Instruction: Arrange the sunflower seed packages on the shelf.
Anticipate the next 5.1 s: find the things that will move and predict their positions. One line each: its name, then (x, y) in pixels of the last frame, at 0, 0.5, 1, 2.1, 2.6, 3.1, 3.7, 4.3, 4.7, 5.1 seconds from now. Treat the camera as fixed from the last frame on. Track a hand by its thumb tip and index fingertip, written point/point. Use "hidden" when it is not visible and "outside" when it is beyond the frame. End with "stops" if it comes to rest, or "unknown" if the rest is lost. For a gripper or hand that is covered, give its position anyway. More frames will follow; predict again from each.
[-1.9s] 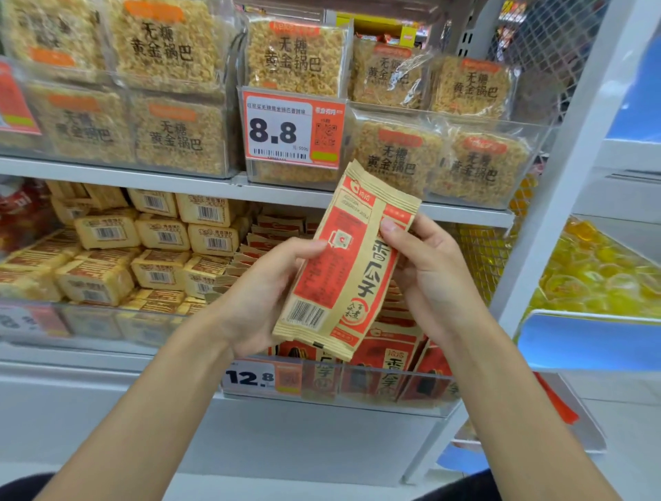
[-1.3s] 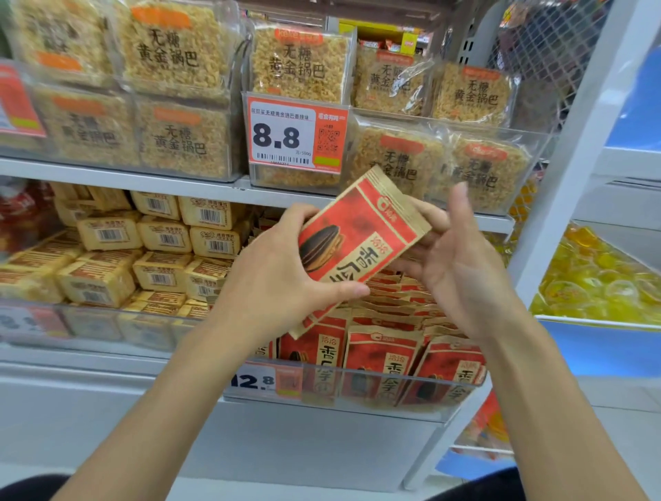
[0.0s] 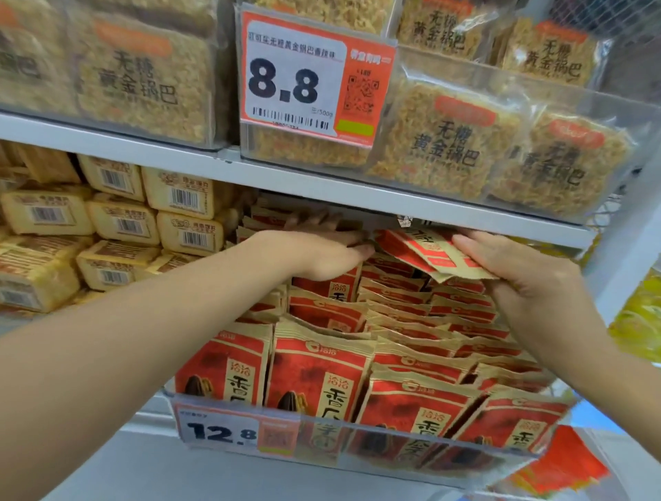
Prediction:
red and tan sunflower seed packet: (432, 253) (410, 230) (409, 236) (389, 232) (385, 235) (386, 237) (389, 231) (389, 231) (389, 231) hidden
red and tan sunflower seed packet: (501, 432) (501, 432) (501, 432) (501, 432) (501, 432) (501, 432) (501, 432) (501, 432) (504, 439) (590, 309)
right hand: (493, 280)/(460, 231) (454, 242)/(461, 273) (447, 243)/(435, 240) (403, 214)/(405, 209) (403, 241)/(400, 240) (393, 231)/(391, 229) (387, 258)/(391, 245) (512, 330)/(516, 334) (536, 408)/(541, 406) outside

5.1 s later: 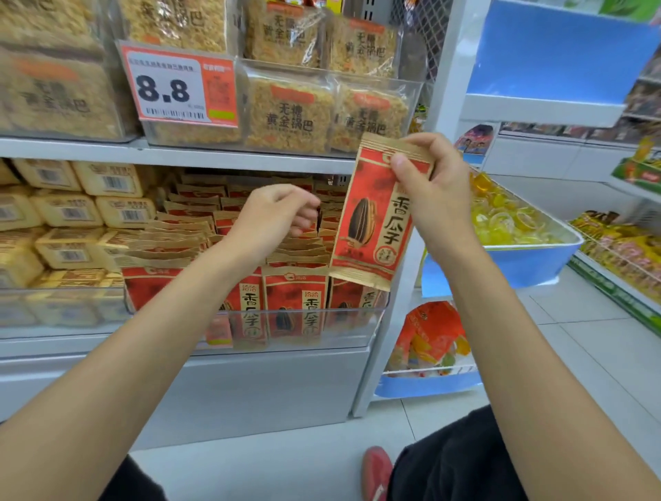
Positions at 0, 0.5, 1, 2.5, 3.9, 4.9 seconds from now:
red and tan sunflower seed packet: (379, 212) (357, 192) (308, 233) (309, 205) (367, 222) (369, 272)
left hand: (306, 191)/(322, 203) (332, 175)/(344, 181) (282, 178)/(318, 207) (284, 191)/(298, 175) (367, 241)/(347, 219) (330, 253)/(339, 252)
right hand: (397, 156)/(400, 148) (363, 120)/(374, 101) (330, 186)/(325, 206) (307, 222)/(328, 166) (384, 209)/(381, 176) (388, 243)/(388, 246)

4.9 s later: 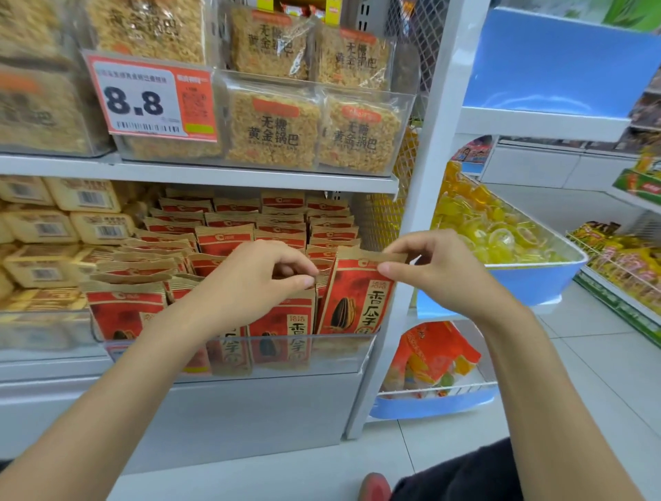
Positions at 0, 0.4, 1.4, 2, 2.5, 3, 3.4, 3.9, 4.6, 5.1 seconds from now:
red and tan sunflower seed packet: (356, 297) (344, 328) stops
red and tan sunflower seed packet: hidden (346, 283) (413, 210) (293, 270) (256, 225) (250, 182) (247, 209) (257, 224) (286, 239) (317, 223)
left hand: (316, 276)/(326, 274) (322, 281)/(328, 281) (302, 243)/(315, 246) (291, 223)/(302, 244) (225, 184)/(265, 200) (203, 166)/(196, 158) (228, 183)/(249, 176) (241, 198)/(268, 197) (250, 208)/(299, 232) (326, 240)/(309, 212)
right hand: (378, 265)/(378, 268) (363, 268)/(368, 275) (489, 150)/(481, 150) (332, 179)/(319, 221) (256, 252)/(253, 240) (251, 260)/(251, 222) (251, 241)/(278, 182) (260, 251)/(285, 210) (330, 195)/(314, 191) (355, 180)/(342, 165)

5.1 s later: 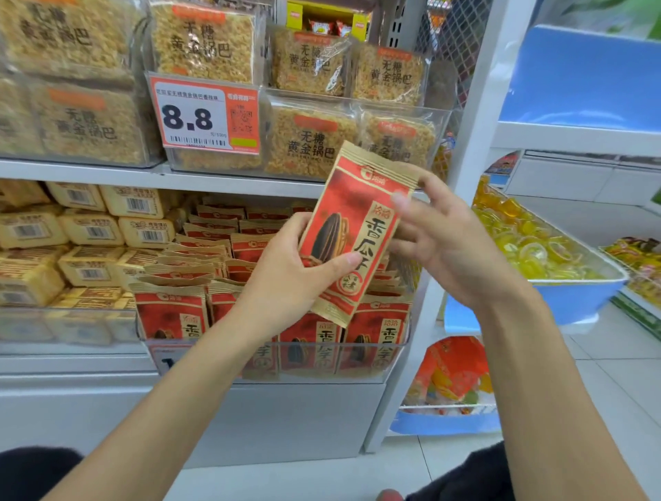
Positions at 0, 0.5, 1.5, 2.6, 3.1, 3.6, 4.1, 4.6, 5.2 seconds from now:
red and tan sunflower seed packet: (353, 233) (427, 213) (382, 293) (380, 301) stops
red and tan sunflower seed packet: hidden hidden hidden (374, 281) (380, 205) (321, 262) (293, 230) (286, 193) (303, 244)
left hand: (360, 250)/(343, 222) (336, 270)/(362, 289) (329, 282)/(359, 278) (354, 287)/(369, 287) (308, 203)/(333, 216) (312, 218)/(326, 252) (264, 192)/(295, 222) (277, 177)/(266, 153) (276, 197)/(304, 196)
right hand: (392, 192)/(378, 177) (456, 205)/(469, 178) (402, 283)/(397, 284) (393, 266)/(392, 278) (450, 128)/(437, 142) (361, 188)/(340, 224) (300, 249)/(301, 238) (295, 265)/(288, 203) (314, 234)/(316, 212)

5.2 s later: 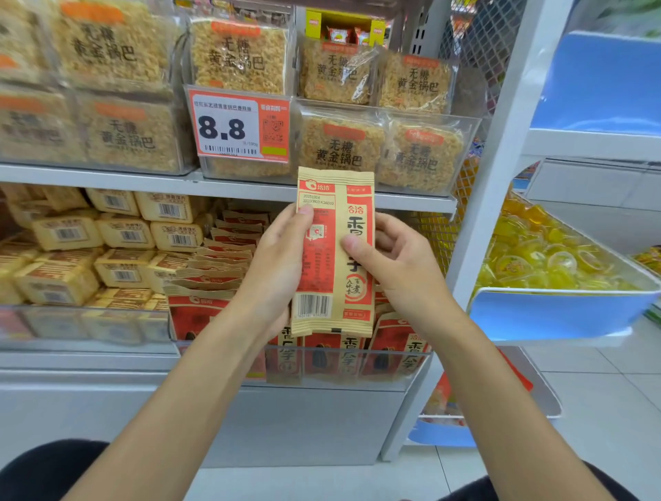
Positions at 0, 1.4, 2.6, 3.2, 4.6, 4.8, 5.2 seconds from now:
red and tan sunflower seed packet: (334, 251) (460, 217) (402, 302) (402, 302) hidden hidden hidden
red and tan sunflower seed packet: hidden hidden (398, 290) (403, 262) (326, 227) (313, 217) (318, 218)
left hand: (308, 205)/(334, 203) (367, 264)/(382, 285) (375, 273)/(388, 290) (381, 287)/(391, 297) (297, 200)/(326, 218) (284, 195)/(317, 212) (298, 206)/(308, 176)
right hand: (345, 241)/(345, 219) (478, 214)/(499, 175) (412, 276)/(411, 288) (419, 228)/(417, 230) (328, 254)/(322, 238) (314, 280)/(311, 252) (323, 240)/(314, 194)

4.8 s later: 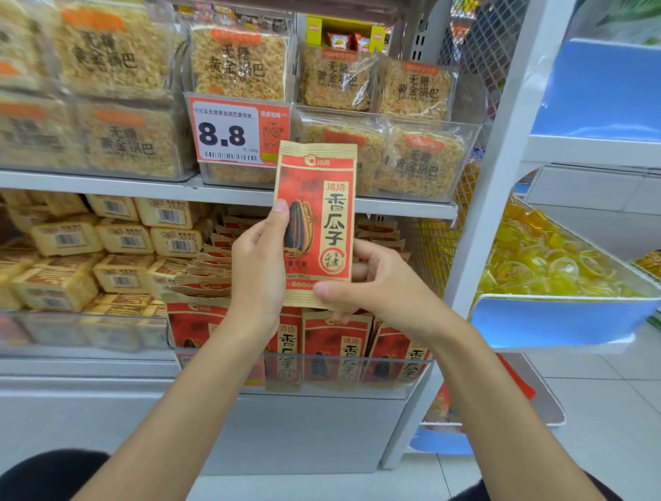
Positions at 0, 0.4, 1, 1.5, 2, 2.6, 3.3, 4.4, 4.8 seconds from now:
red and tan sunflower seed packet: (314, 224) (319, 225) (343, 295) (328, 265) (306, 253) (359, 208) (431, 249) (396, 301) (396, 301)
red and tan sunflower seed packet: hidden hidden hidden hidden hidden hidden hidden (392, 284) (416, 236)
left hand: (284, 202)/(317, 219) (298, 213)/(308, 183) (344, 238)/(372, 268) (306, 211)/(349, 230) (267, 202)/(310, 213) (364, 178)/(330, 134) (333, 254)/(360, 252) (369, 279)/(381, 285) (365, 271)/(379, 273)
right hand: (314, 287)/(311, 259) (324, 248)/(315, 201) (373, 222)/(372, 220) (352, 241)/(341, 233) (324, 293)/(318, 260) (368, 217)/(346, 204) (429, 251)/(421, 233) (408, 272)/(403, 265) (452, 206)/(447, 202)

